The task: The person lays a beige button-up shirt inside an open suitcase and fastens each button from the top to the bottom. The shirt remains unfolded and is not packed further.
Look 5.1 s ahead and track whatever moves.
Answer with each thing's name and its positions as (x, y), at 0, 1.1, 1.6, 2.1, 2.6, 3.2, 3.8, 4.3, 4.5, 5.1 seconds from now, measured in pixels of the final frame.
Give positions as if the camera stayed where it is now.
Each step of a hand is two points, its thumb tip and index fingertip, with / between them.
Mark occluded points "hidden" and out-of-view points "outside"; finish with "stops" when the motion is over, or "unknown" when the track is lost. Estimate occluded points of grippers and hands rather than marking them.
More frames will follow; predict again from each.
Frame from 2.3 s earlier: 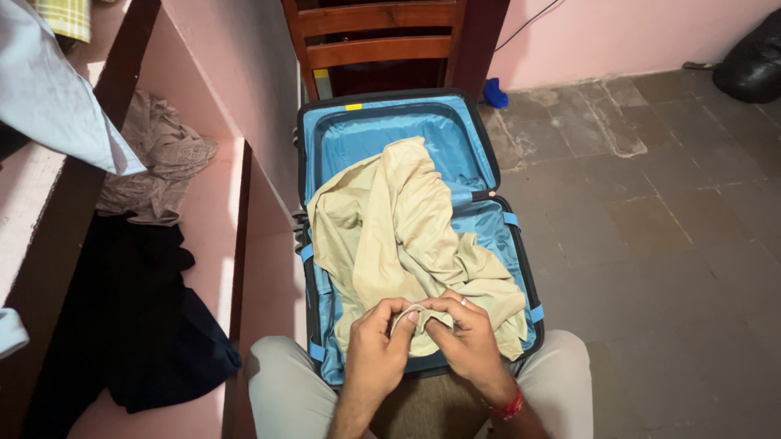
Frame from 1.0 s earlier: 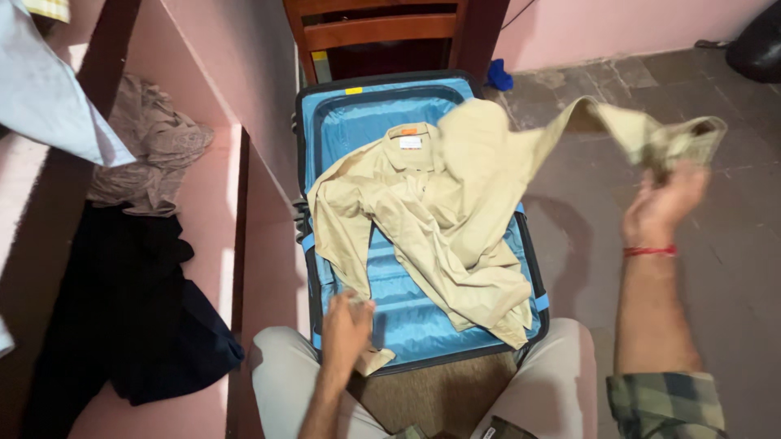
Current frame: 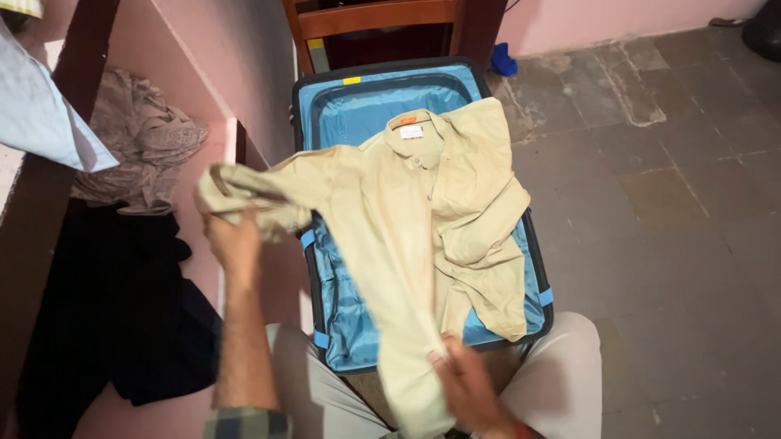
beige button-up shirt: (412, 226) (415, 234) (417, 239) (436, 251) (434, 276) (428, 276) (416, 282) (427, 317) (427, 318) (424, 301)
left hand: (251, 206)/(220, 196) (357, 331)/(378, 341) (384, 360)/(374, 361) (329, 378)/(321, 355) (366, 427)/(356, 405) (363, 288)/(326, 278) (344, 369)/(336, 335) (381, 346)/(371, 329) (416, 305)/(406, 308) (408, 277)/(403, 268)
right hand: (432, 357)/(426, 354) (492, 326)/(503, 303) (516, 293)/(512, 288) (669, 396)/(686, 341) outside/(489, 438) (449, 287)/(443, 256) (510, 345)/(495, 317) (472, 351)/(477, 322) (431, 313)/(452, 314) (442, 278)/(452, 274)

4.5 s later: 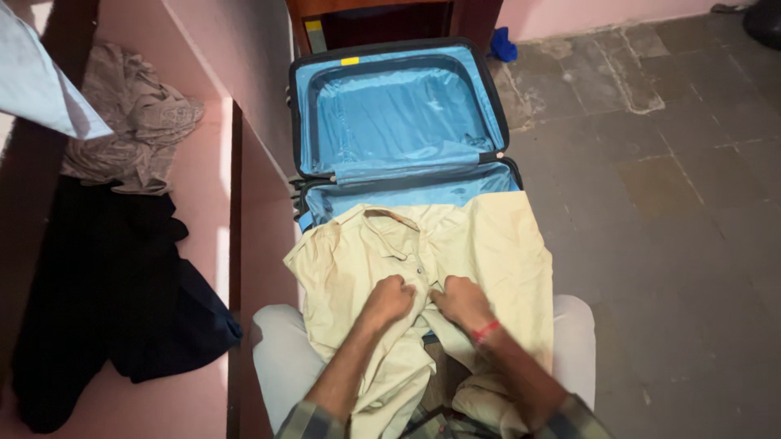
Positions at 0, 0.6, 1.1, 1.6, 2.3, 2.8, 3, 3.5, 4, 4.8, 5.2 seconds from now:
beige button-up shirt: (425, 299) (421, 282) (420, 280) (419, 286) (423, 278) (424, 276) (424, 277) (428, 281) (426, 289) (427, 299) (426, 300)
left hand: (413, 286)/(404, 289) (406, 259)/(401, 251) (400, 253)/(401, 246) (403, 263)/(407, 252) (399, 241)/(397, 236) (401, 243)/(400, 239) (406, 236)/(394, 236) (410, 238)/(410, 237) (408, 232)/(406, 235) (426, 237)/(422, 245) (426, 239)/(424, 245)
right hand: (429, 293)/(449, 295) (440, 260)/(450, 256) (423, 271)/(421, 273) (435, 257)/(438, 266) (445, 242)/(449, 239) (450, 234)/(456, 222) (451, 234)/(456, 228) (455, 240)/(462, 227) (457, 240)/(472, 232) (438, 248)/(452, 236) (430, 252)/(445, 233)

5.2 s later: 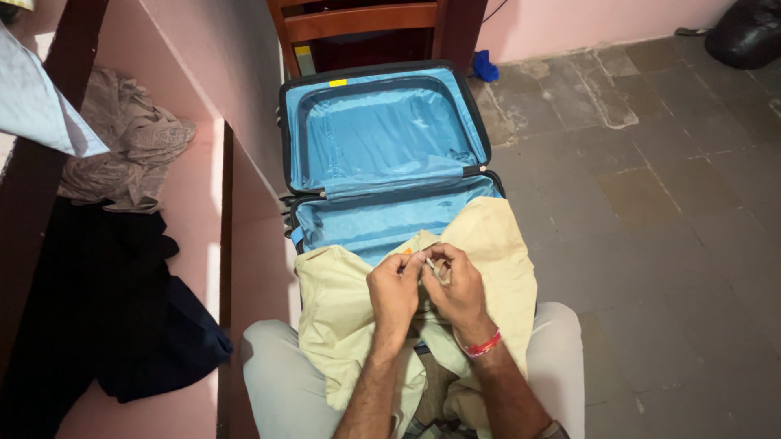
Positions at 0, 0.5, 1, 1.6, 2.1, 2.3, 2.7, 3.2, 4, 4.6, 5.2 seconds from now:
left hand: (419, 254)/(417, 260) (421, 288)/(434, 260) (421, 290)/(421, 276) (428, 283)/(428, 273) (434, 278)/(435, 261) (433, 273)/(430, 262) (416, 250)/(413, 241) (398, 222)/(399, 214) (406, 277)/(405, 274) (403, 274)/(399, 272) (420, 262)/(416, 259)
right hand: (423, 267)/(437, 247) (429, 272)/(441, 248) (429, 285)/(431, 266) (442, 276)/(455, 269) (442, 273)/(456, 272) (442, 273)/(457, 273) (442, 260)/(439, 258) (444, 254)/(443, 255) (442, 262)/(442, 264) (428, 287)/(429, 297) (429, 258)/(426, 256)

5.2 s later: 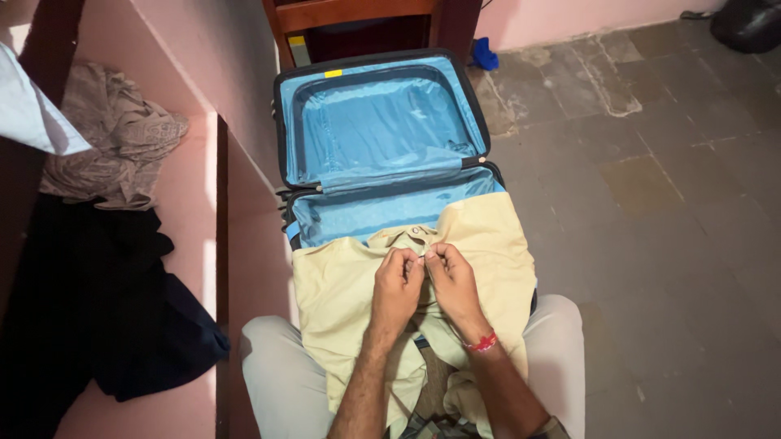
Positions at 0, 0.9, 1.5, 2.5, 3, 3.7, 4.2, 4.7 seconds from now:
left hand: (420, 259)/(416, 257) (419, 262)/(421, 265) (423, 263)/(429, 268) (434, 262)/(433, 272) (420, 259)/(417, 250) (411, 229)/(409, 218) (408, 279)/(404, 271) (387, 258)/(394, 251)
right hand: (429, 255)/(426, 253) (430, 263)/(427, 258) (424, 271)/(433, 258) (439, 271)/(441, 267) (435, 265)/(440, 258) (439, 256)/(441, 249) (445, 255)/(439, 257) (425, 270)/(421, 268)

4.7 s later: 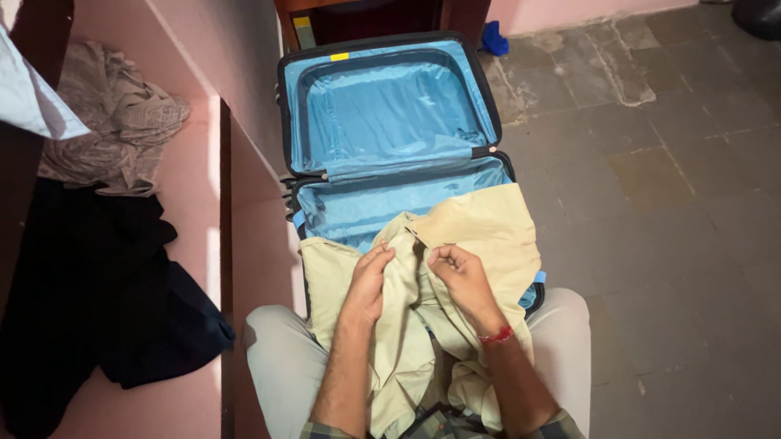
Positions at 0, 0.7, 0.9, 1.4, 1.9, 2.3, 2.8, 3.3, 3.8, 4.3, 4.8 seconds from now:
left hand: (393, 250)/(401, 242) (394, 247)/(393, 240) (424, 262)/(420, 256) (418, 264)/(414, 263) (421, 262)/(421, 261) (426, 268)/(426, 268) (433, 271)/(428, 268) (447, 280)/(442, 271) (441, 286)/(404, 271) (419, 278)/(411, 269) (405, 292)/(391, 292)
right hand: (432, 262)/(428, 261) (420, 265)/(423, 265) (428, 264)/(429, 256) (441, 260)/(449, 245) (446, 263)/(446, 249) (443, 264)/(445, 244) (448, 264)/(446, 247) (450, 260)/(453, 241) (490, 255)/(486, 238) (500, 251)/(503, 256) (462, 286)/(458, 269)

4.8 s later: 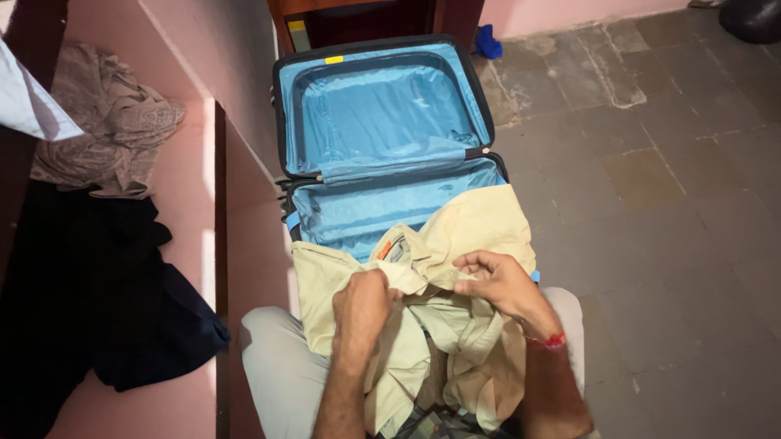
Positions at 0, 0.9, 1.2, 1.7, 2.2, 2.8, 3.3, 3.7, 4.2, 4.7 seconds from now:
left hand: (400, 292)/(386, 292) (417, 262)/(424, 267) (419, 260)/(428, 269) (417, 260)/(418, 267) (427, 266)/(430, 271) (431, 267)/(431, 270) (436, 283)/(444, 268) (433, 272)/(433, 260) (437, 279)/(440, 252) (421, 253)/(432, 243)
right hand: (457, 285)/(453, 268) (443, 267)/(445, 248) (441, 267)/(441, 246) (439, 272)/(441, 251) (441, 272)/(442, 253) (437, 282)/(437, 258) (442, 283)/(439, 268) (447, 268)/(446, 263) (451, 273)/(452, 271) (439, 268)/(442, 260)

